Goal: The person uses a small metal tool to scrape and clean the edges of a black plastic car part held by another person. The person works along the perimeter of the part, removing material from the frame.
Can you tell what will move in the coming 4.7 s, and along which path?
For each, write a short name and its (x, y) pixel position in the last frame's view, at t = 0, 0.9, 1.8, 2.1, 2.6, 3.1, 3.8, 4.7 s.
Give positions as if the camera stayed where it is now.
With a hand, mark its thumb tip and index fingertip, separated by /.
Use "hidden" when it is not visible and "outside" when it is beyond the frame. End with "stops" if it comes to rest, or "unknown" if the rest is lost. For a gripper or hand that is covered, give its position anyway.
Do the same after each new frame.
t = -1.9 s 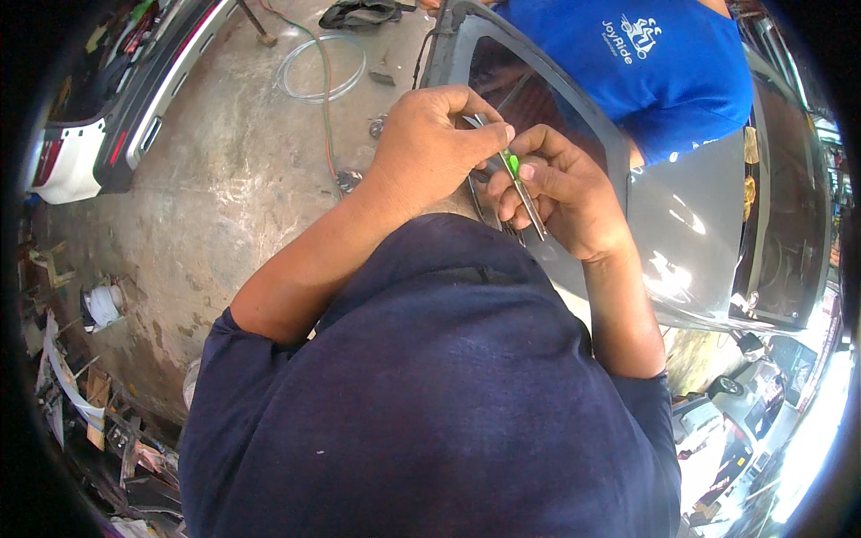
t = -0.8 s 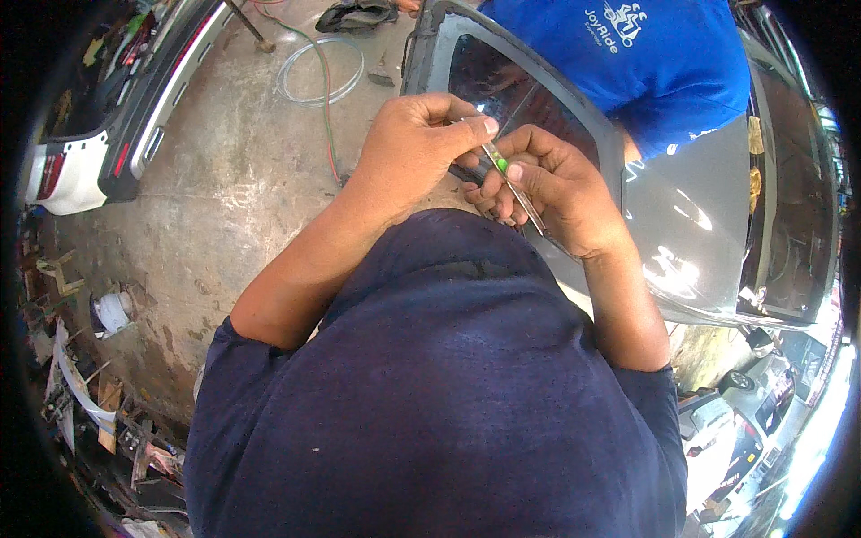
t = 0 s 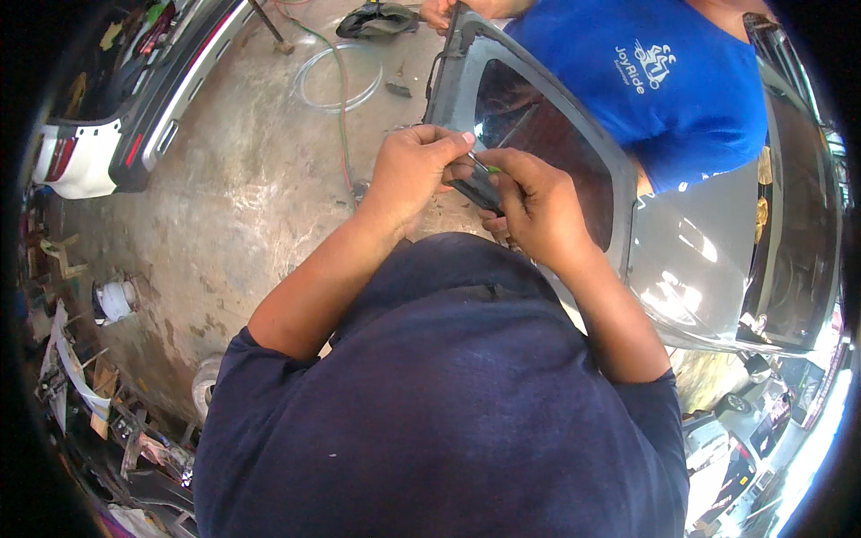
slim metal utility knife: (492, 172) (477, 155) (497, 85) (493, 86) (485, 93) (493, 69) (488, 81) (493, 95)
small green plastic knife slider: (492, 169) (477, 157) hidden hidden hidden hidden hidden hidden
left hand: (469, 139)/(464, 148) (460, 122)/(456, 136) (459, 86)/(460, 88) (455, 76)/(454, 71) (459, 89)/(461, 83) (458, 81)/(458, 70) (460, 80)/(460, 65) (465, 85)/(460, 71)
right hand: (504, 176)/(488, 159) (481, 165)/(482, 166) (502, 88)/(488, 70) (498, 88)/(485, 74) (492, 101)/(479, 88) (504, 74)/(480, 60) (498, 86)/(476, 71) (495, 104)/(485, 85)

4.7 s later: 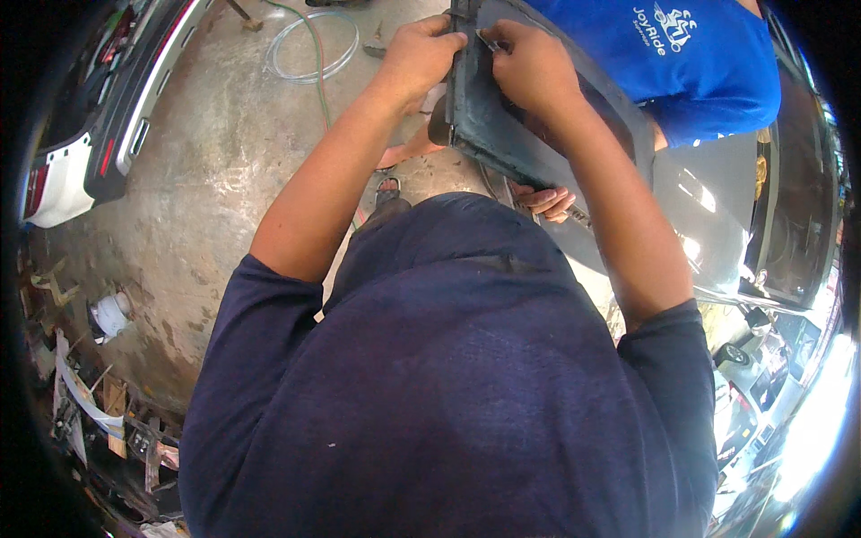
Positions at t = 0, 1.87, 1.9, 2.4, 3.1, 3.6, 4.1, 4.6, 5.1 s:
slim metal utility knife: (495, 46) (486, 55) (487, 57) (486, 98) (494, 42) (483, 81) (508, 92) (486, 42) (475, 74)
left hand: (464, 37)/(455, 23) (458, 43)/(461, 40) (457, 45)/(461, 41) (461, 39)/(463, 31) (463, 35)/(464, 24) (466, 36)/(469, 29) (459, 40)/(454, 28) (454, 93)/(451, 75) (462, 102)/(462, 91)
right hand: (499, 55)/(485, 36) (496, 61)/(482, 42) (495, 64)/(482, 46) (491, 103)/(474, 85) (495, 48)/(485, 29) (491, 86)/(476, 69) (512, 104)/(496, 79) (496, 47)/(476, 30) (491, 78)/(470, 68)

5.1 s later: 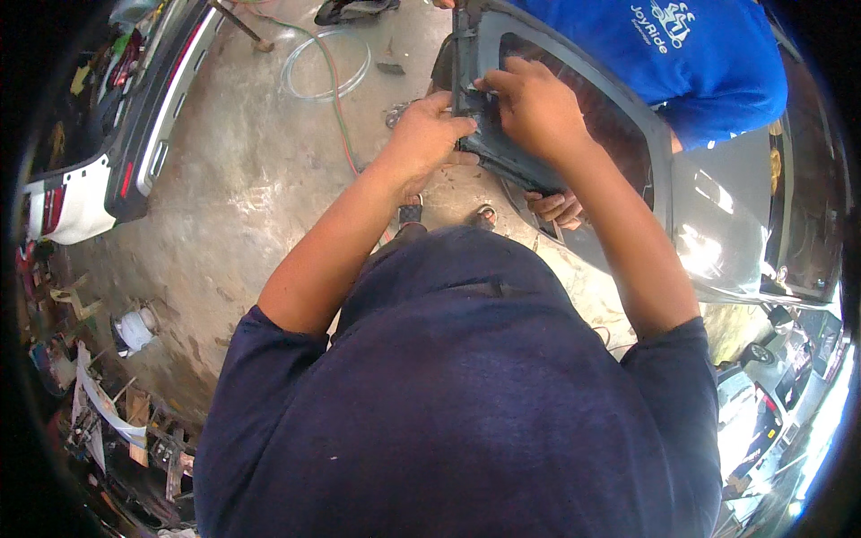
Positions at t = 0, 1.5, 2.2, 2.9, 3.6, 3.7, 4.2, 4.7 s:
slim metal utility knife: (487, 91) (494, 119) (495, 135) (538, 139) (533, 169) (533, 169) (538, 156) (544, 159)
black-framed car quarter window: (568, 118) (574, 122) (574, 124) (572, 113) (588, 123) (586, 125) (585, 118) (580, 117)
left hand: (477, 121)/(476, 109) (481, 124)/(487, 110) (479, 126)/(483, 110) (462, 132)/(457, 114) (453, 156)/(463, 121) (481, 193)/(489, 159) (520, 166)/(509, 138) (422, 104)/(397, 89)
right hand: (503, 95)/(482, 86) (521, 132)/(496, 116) (521, 145)/(495, 131) (544, 141)/(522, 123) (549, 172)/(530, 155) (551, 172)/(532, 156) (554, 164)/(537, 147) (556, 165)/(543, 151)

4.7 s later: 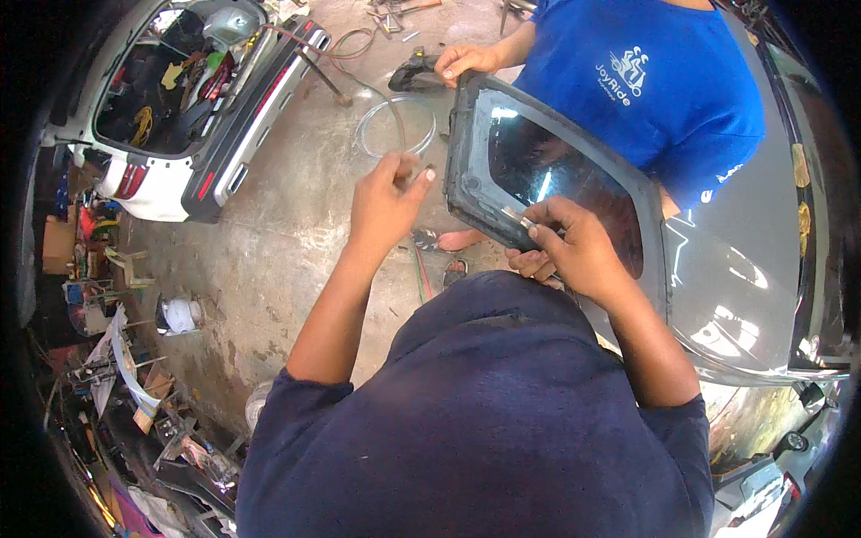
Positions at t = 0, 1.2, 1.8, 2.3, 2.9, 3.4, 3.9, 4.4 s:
slim metal utility knife: (527, 225) (532, 256) (530, 228) (538, 201) (518, 198) (506, 216) (507, 226) (506, 229)
small green plastic knife slider: hidden (527, 242) (526, 219) (517, 214) (498, 213) (498, 212) (498, 211) (500, 219)
left hand: (430, 176)/(415, 162) (469, 107)/(463, 95) (469, 117)/(461, 99) (490, 209)/(494, 180) (477, 203)/(481, 191) (472, 199)/(477, 197) (483, 210)/(486, 209) (491, 213)/(488, 201)
right hand: (537, 230)/(528, 218) (531, 250)/(515, 234) (534, 233)/(518, 224) (545, 177)/(521, 185) (526, 181)/(505, 184) (510, 210)/(490, 197) (508, 221)/(487, 205) (506, 219)/(486, 210)

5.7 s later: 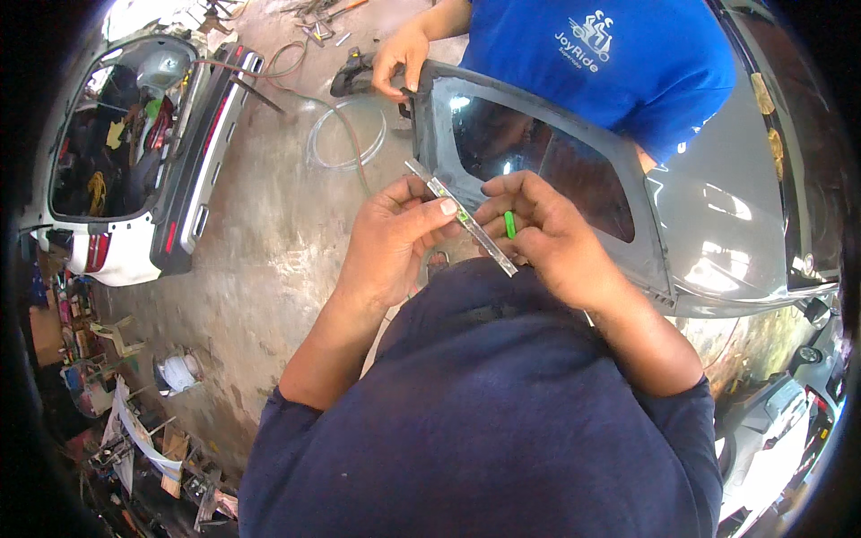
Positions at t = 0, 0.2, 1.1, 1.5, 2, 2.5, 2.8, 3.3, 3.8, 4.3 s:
slim metal utility knife: (465, 221) (465, 235) (488, 255) (502, 252) (510, 257) (514, 260) (516, 259) (511, 234) (501, 215) (491, 209)
small green plastic knife slider: (510, 223) (517, 228) (513, 240) (515, 244) (513, 250) (521, 258) (525, 256) (521, 238) (506, 226) (494, 218)
left hand: (444, 203)/(446, 191) (448, 211)/(452, 190) (475, 233)/(483, 221) (485, 226)/(493, 217) (505, 233)/(511, 221) (513, 243)/(519, 231) (515, 242)/(521, 231) (504, 232)/(503, 214) (492, 211)/(492, 200) (480, 205)/(480, 195)
right hand: (507, 235)/(486, 188) (516, 230)/(497, 200) (524, 234)/(511, 225) (524, 241)/(516, 235) (524, 249)/(520, 244) (535, 255)/(527, 249) (539, 255)/(531, 246) (540, 236)/(537, 231) (519, 228)/(522, 219) (503, 222)/(510, 213)

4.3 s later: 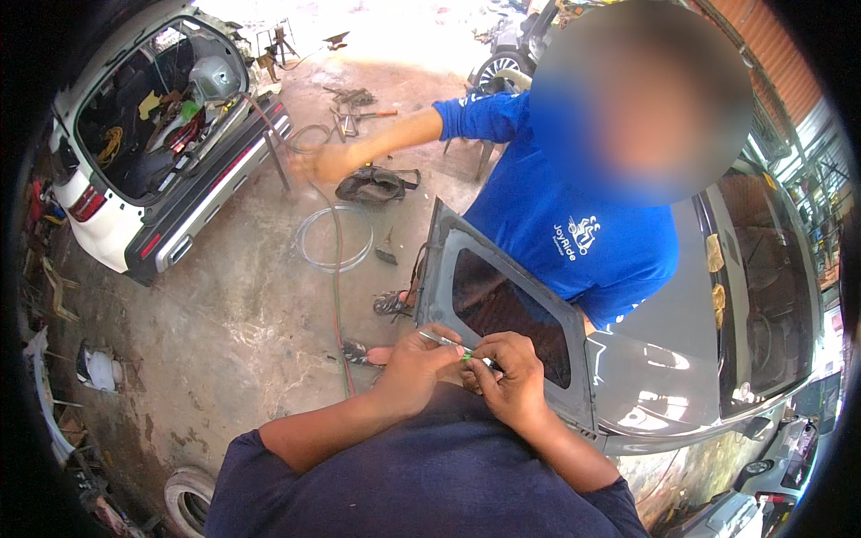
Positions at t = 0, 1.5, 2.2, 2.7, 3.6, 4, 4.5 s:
slim metal utility knife: (464, 351) (464, 354) (461, 359) (462, 358) (456, 374) (456, 360) (455, 359)
left hand: (456, 346)/(457, 338) (447, 357)/(446, 345) (455, 371)/(459, 350) (455, 366)/(460, 348) (458, 381)/(462, 365) (457, 366)/(459, 358) (455, 363)/(455, 358)
right hand: (471, 363)/(479, 357) (463, 369)/(477, 363) (471, 366)/(482, 364) (469, 362)/(481, 360) (463, 383)/(460, 387) (461, 371)/(461, 378) (459, 369)/(460, 375)

